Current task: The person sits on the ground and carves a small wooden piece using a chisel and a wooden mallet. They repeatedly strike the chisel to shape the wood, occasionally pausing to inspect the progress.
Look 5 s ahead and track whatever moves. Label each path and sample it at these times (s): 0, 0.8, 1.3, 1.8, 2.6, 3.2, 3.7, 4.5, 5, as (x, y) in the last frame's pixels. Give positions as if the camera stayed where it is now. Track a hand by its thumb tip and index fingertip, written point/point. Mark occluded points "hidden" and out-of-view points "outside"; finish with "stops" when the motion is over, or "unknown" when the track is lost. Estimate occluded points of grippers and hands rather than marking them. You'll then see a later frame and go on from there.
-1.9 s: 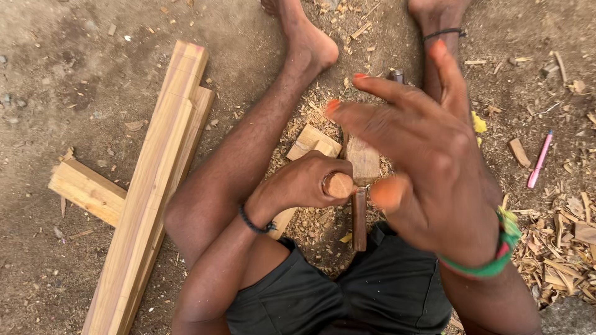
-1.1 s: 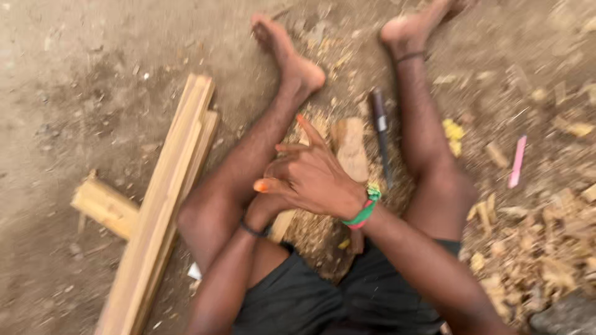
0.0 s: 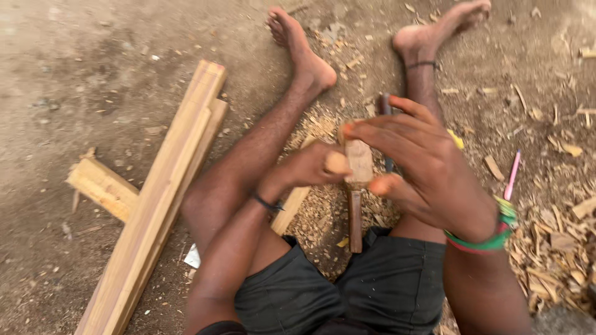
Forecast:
chisel with round wooden handle and teal collar: (335, 164) (308, 175) (340, 167) (293, 149) (289, 157) (302, 150) (306, 149) (305, 145) (327, 147)
wooden mallet: (358, 177) (358, 177) (367, 176) (363, 171) (379, 169) (374, 171) (372, 170) (391, 165) (379, 171)
left hand: (345, 178)/(348, 167) (333, 193)/(327, 165) (352, 186)/(340, 158) (316, 149)/(297, 136) (319, 152)/(308, 154) (332, 152)/(321, 155) (331, 152)/(321, 154) (331, 149)/(322, 152) (352, 150)/(340, 149)
right hand: (378, 192)/(356, 134) (402, 197)/(388, 202) (360, 204)/(373, 199) (355, 197)/(363, 200) (374, 189)/(376, 193) (363, 196)/(372, 192) (366, 190)/(363, 193) (399, 185)/(377, 191) (364, 198)/(369, 198)

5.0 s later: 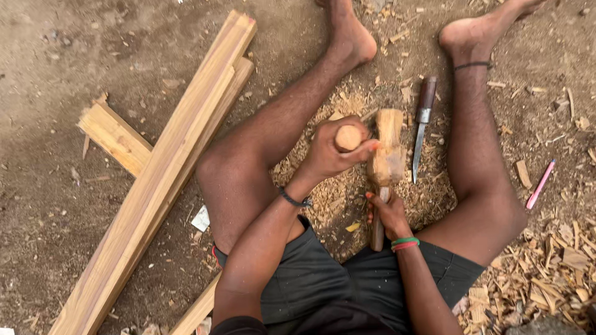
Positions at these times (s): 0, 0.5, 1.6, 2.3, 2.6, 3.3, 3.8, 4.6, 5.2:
chisel with round wooden handle and teal collar: (347, 139) (330, 136) (373, 151) (338, 136) (341, 130) (345, 130) (349, 133) (353, 136) (367, 134)
wooden mallet: (386, 168) (383, 168) (388, 170) (388, 167) (388, 165) (414, 170) (572, 224) (443, 150) (595, 223)
left hand: (375, 145)/(361, 143) (361, 141)/(350, 143) (395, 166)/(382, 158) (360, 142)/(352, 145) (366, 137)/(355, 139) (370, 139)/(361, 139) (375, 142)/(363, 142) (377, 148)/(372, 132) (387, 150)/(380, 140)
right hand: (368, 193)/(372, 194) (368, 195)/(375, 189) (368, 193)/(374, 193) (369, 193)/(377, 191) (369, 192)/(381, 190) (397, 203)/(401, 193) (513, 209)/(534, 209) (470, 202)/(496, 195) (494, 212)/(528, 198)

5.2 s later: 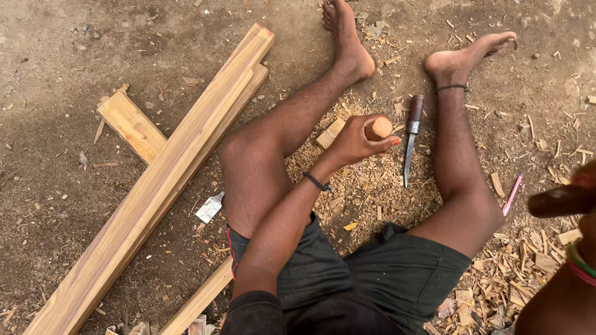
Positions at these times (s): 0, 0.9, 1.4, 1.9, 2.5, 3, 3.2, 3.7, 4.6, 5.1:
chisel with round wooden handle and teal collar: (377, 129) (383, 135) (383, 139) (379, 142) (368, 132) (360, 117) (359, 116) (376, 119) (382, 124) (364, 121)
wooden mallet: (568, 197) (447, 139) (586, 180) (577, 130) (553, 136) (419, 175) (382, 177) stops
left hand: (396, 142)/(388, 136) (399, 146)/(395, 134) (400, 151)/(392, 143) (401, 151)/(389, 146) (389, 137)/(381, 138) (382, 123)/(370, 124) (384, 123)/(372, 126) (398, 124)/(385, 126) (405, 135)/(393, 132) (386, 127)/(375, 131)
right hand: (487, 195)/(513, 183) (487, 185)/(503, 188) (551, 180)/(551, 179) (508, 174)/(537, 173) (500, 181)/(516, 183) (401, 205)/(399, 202) (376, 205)/(375, 203) (371, 197)/(369, 196) (371, 196)/(373, 197) (371, 196)/(375, 197)

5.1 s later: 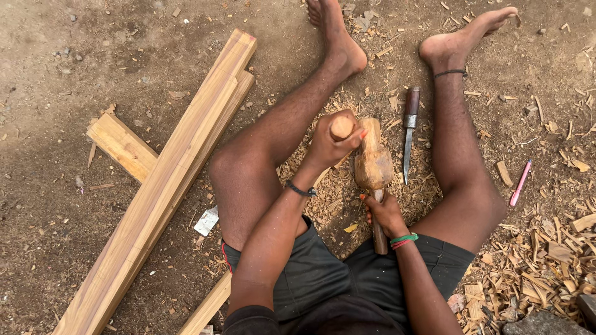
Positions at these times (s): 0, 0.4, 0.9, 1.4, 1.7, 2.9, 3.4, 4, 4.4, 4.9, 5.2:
chisel with round wooden handle and teal collar: (341, 128) (331, 131) (359, 121) (348, 103) (338, 106) (343, 125) (342, 145) (366, 125) (362, 117) (357, 120) (328, 121)
wooden mallet: (374, 172) (373, 171) (374, 173) (372, 172) (371, 168) (369, 171) (372, 169) (371, 171) (372, 170) (388, 167) (446, 137)
left hand: (364, 133)/(354, 136) (354, 137)/(346, 140) (379, 126)/(370, 130) (372, 111)/(370, 111) (355, 113)/(350, 110) (365, 130)/(357, 133) (362, 147)/(352, 147) (386, 133)/(374, 134) (385, 125)/(375, 126) (381, 126)/(370, 126) (350, 123)/(342, 129)
right hand: (363, 197)/(367, 197) (363, 197)/(368, 198) (364, 198)/(368, 197) (364, 197)/(369, 195) (359, 194)/(365, 197) (361, 195)/(365, 194) (361, 193)/(365, 193) (361, 192)/(366, 190) (362, 192)/(366, 192) (374, 191)/(379, 195) (418, 171)/(424, 173)

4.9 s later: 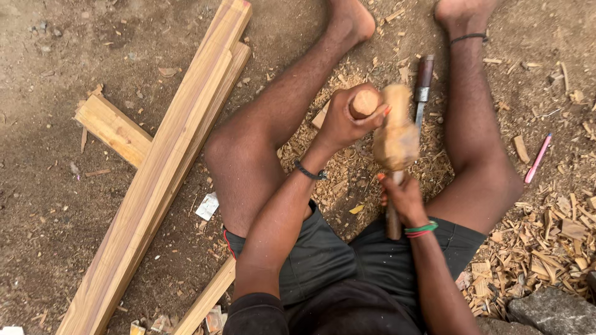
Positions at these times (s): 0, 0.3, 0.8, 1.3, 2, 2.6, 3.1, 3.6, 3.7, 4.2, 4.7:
chisel with round wooden handle and teal collar: (363, 104) (330, 105) (350, 96) (362, 89) (368, 94) (383, 95) (385, 91) (375, 108) hidden hidden hidden
wooden mallet: (396, 151) (464, 121) (445, 136) (448, 135) (556, 134) (540, 89) (490, 75) (448, 109) (433, 135) (436, 132) (437, 146)
left hand: (390, 112)/(377, 111) (355, 108)/(346, 114) (373, 107)/(364, 109) (385, 102)/(378, 99) (393, 104)/(384, 101) (401, 107)/(397, 96) (402, 112)/(399, 89) (401, 117)/(397, 91) (396, 125)/(386, 87) (401, 121)/(396, 105) (399, 125)/(392, 104)
right hand: (380, 176)/(385, 181) (429, 158)/(436, 160) (418, 170)/(426, 170) (420, 172)/(426, 171) (518, 165)/(528, 170) (503, 163)/(530, 154) (493, 158)/(521, 145) (470, 170)/(499, 161) (467, 177)/(503, 164) (479, 178)/(512, 139) (475, 194)/(503, 165)

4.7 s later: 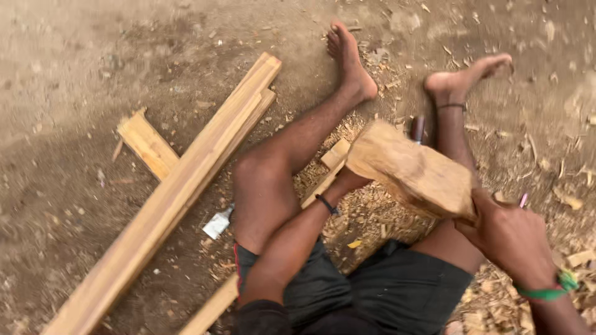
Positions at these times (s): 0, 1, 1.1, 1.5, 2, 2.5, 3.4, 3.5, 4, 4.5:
chisel with round wooden handle and teal collar: hidden (419, 183) (420, 186) (403, 169) (399, 167) (397, 165) (388, 158) (380, 161) (387, 165) (381, 159)
wooden mallet: (424, 179) (373, 145) stops
left hand: (391, 160)/(384, 144) (466, 208)/(458, 183) (462, 197)/(454, 186) (449, 167)/(434, 164) (441, 157)/(429, 156) (425, 143)/(409, 143) (417, 155)/(405, 149) (412, 151)/(399, 148) (443, 181)/(432, 172) (426, 164)/(414, 164)
right hand: (459, 218)/(479, 193) (385, 174)/(403, 148) (380, 177)/(395, 151) (373, 177)/(374, 158) (374, 175)/(376, 158) (402, 179)/(403, 168) (362, 126)/(363, 127) (364, 134)/(365, 134) (395, 141)/(397, 156) (381, 122)/(387, 140)

